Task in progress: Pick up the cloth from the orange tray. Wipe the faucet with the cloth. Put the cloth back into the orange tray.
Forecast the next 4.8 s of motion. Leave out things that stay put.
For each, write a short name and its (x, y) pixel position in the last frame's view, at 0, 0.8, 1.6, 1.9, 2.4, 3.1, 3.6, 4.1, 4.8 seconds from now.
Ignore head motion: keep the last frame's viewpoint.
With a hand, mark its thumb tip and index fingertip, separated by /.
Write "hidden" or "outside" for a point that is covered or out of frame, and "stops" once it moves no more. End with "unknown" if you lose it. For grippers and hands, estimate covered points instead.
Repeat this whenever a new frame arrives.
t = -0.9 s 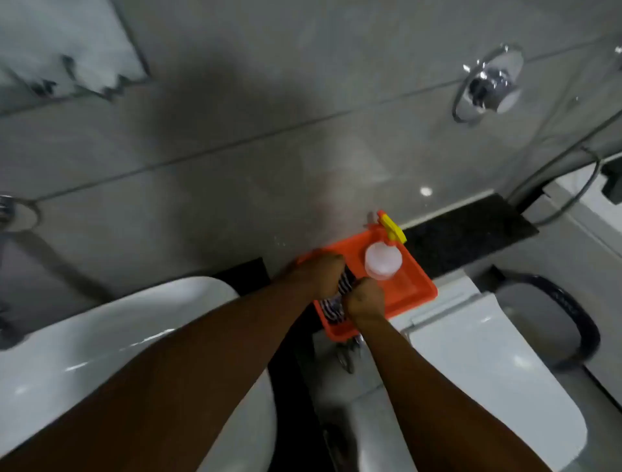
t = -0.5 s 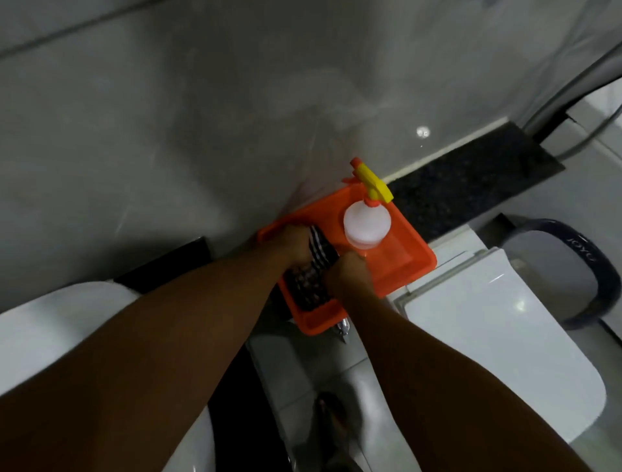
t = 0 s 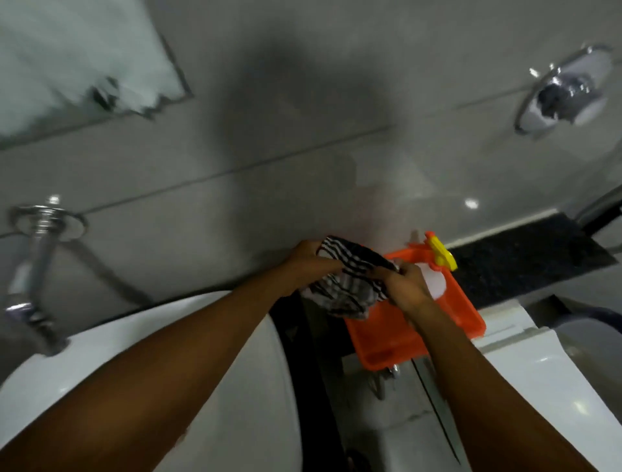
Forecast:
black and white checkered cloth: (348, 277) (54, 256) (91, 285) (35, 378) (42, 357) (51, 346) (76, 395) (269, 349) (378, 307)
left hand: (340, 269)/(336, 257) (25, 225)/(53, 229) (68, 241)/(85, 250) (2, 351)/(52, 317) (27, 336)/(34, 362) (18, 312)/(82, 304) outside/(86, 339) (243, 340)/(254, 326) (373, 288)/(367, 282)
right hand: (370, 273)/(374, 273) (45, 216)/(60, 194) (140, 213)/(95, 165) (142, 217)/(96, 165) (146, 221)/(99, 164) (147, 226)/(101, 166) (99, 351)/(82, 344) (287, 345)/(285, 332) (375, 313)/(376, 319)

